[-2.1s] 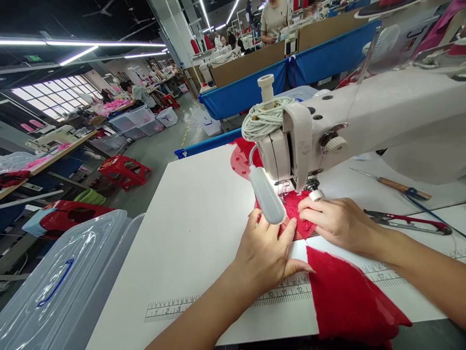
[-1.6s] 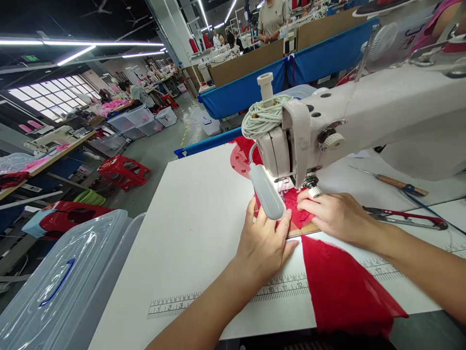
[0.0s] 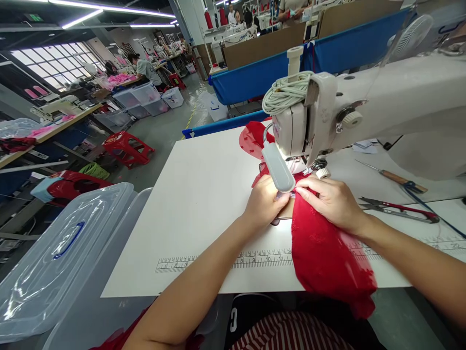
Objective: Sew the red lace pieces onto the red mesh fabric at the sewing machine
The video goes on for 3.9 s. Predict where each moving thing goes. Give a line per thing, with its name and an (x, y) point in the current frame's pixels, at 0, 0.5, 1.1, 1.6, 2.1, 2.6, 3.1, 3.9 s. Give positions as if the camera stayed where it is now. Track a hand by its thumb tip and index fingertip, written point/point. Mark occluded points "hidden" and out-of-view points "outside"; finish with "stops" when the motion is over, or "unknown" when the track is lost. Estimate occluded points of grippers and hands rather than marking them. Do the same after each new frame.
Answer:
left hand: (286, 189)/(291, 192) (293, 193)/(296, 201) (290, 194)/(291, 200) (313, 222)/(294, 208) (319, 240)/(297, 201) (316, 233)/(294, 197) (314, 228)/(291, 192) (314, 222)/(295, 190)
right hand: (300, 188)/(295, 192) (300, 195)/(296, 198) (318, 185)/(307, 188) (315, 191)/(312, 203) (316, 191)/(312, 203) (316, 190)/(311, 199) (317, 187)/(306, 192) (310, 192)/(295, 194)

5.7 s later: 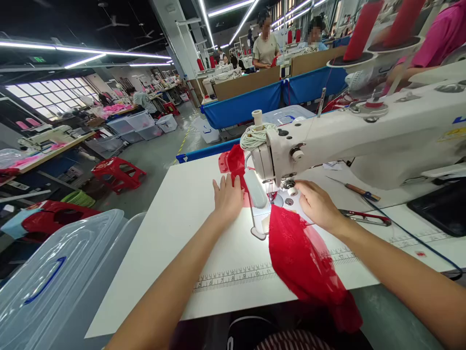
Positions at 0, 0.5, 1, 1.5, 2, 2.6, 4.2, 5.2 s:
red mesh piece with lace: (302, 258) (293, 249) (309, 254) (305, 257) (312, 262) (303, 265) (293, 248) (301, 261)
left hand: (244, 192)/(247, 183) (290, 258)/(283, 267) (319, 274)/(324, 262) (311, 256)/(304, 252) (305, 248)/(306, 250) (281, 237)/(291, 224) (271, 228)/(264, 240) (281, 231)/(276, 230)
right hand: (304, 195)/(290, 192) (297, 280)/(289, 264) (322, 251)/(313, 240) (305, 234)/(306, 231) (299, 222)/(303, 229) (298, 225)/(302, 221) unknown

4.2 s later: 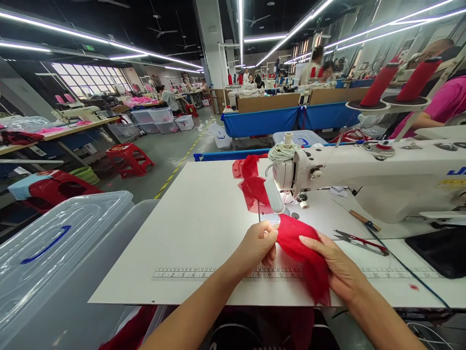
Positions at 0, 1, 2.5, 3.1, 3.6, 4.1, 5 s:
red mesh piece with lace: (302, 248) (305, 266) (302, 258) (302, 258) (302, 257) (301, 258) (304, 253)
left hand: (281, 232)/(273, 241) (286, 238)/(282, 236) (275, 228)/(283, 227) (269, 224)/(279, 222) (269, 221)/(278, 222) (266, 221)/(276, 220) (285, 234)/(276, 240)

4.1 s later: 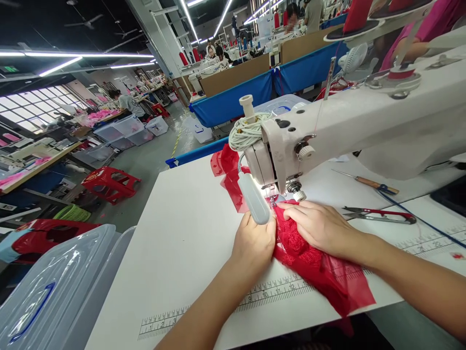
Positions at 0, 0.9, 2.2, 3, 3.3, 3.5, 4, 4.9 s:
red mesh piece with lace: (312, 261) (314, 255) (309, 246) (310, 244) (309, 245) (308, 245) (306, 241) (304, 245)
left hand: (259, 224)/(272, 219) (285, 239)/(277, 246) (299, 251)/(282, 217) (298, 249)/(284, 224) (303, 258)/(284, 222) (303, 259)/(286, 221) (294, 247)/(280, 217) (300, 253)/(285, 222)
right hand: (302, 220)/(284, 216) (297, 224)/(281, 215) (302, 214)/(284, 214) (300, 222)/(285, 226) (303, 219)/(290, 224) (300, 220)/(290, 223) (299, 214)/(286, 218) (299, 226)/(285, 225)

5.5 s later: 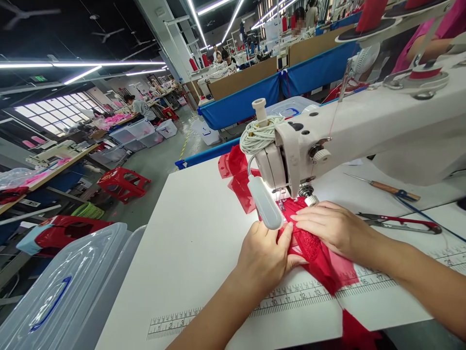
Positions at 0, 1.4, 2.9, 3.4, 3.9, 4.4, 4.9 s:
red mesh piece with lace: (315, 251) (302, 244) (304, 227) (304, 227) (304, 227) (305, 232) (304, 236)
chain of red mesh pieces: (358, 333) (358, 333) outside outside outside (376, 331) (376, 331)
left hand: (315, 261)/(290, 225) (250, 186)/(247, 177) outside outside outside (304, 272)/(302, 281) (289, 261)/(292, 268)
right hand: (310, 227)/(294, 226) (315, 219)/(285, 219) unknown

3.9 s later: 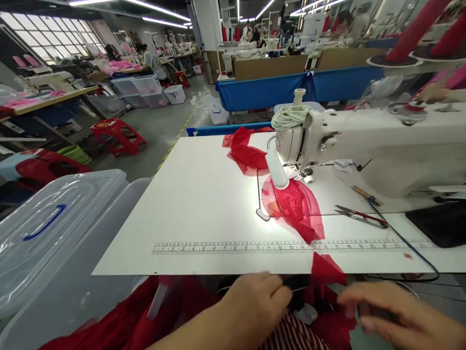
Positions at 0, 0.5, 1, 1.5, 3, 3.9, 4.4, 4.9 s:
red mesh piece with lace: (293, 205) (291, 208) (289, 212) (287, 205) (290, 194) (289, 213) stops
chain of red mesh pieces: (326, 297) (326, 255) stops
left hand: (276, 306)/(278, 301) (286, 228)/(282, 237) (275, 224)/(276, 228) (286, 224)/(281, 230) (286, 206)/(277, 201) (278, 206)/(281, 207) (297, 231)/(284, 205) (297, 232)/(286, 203)

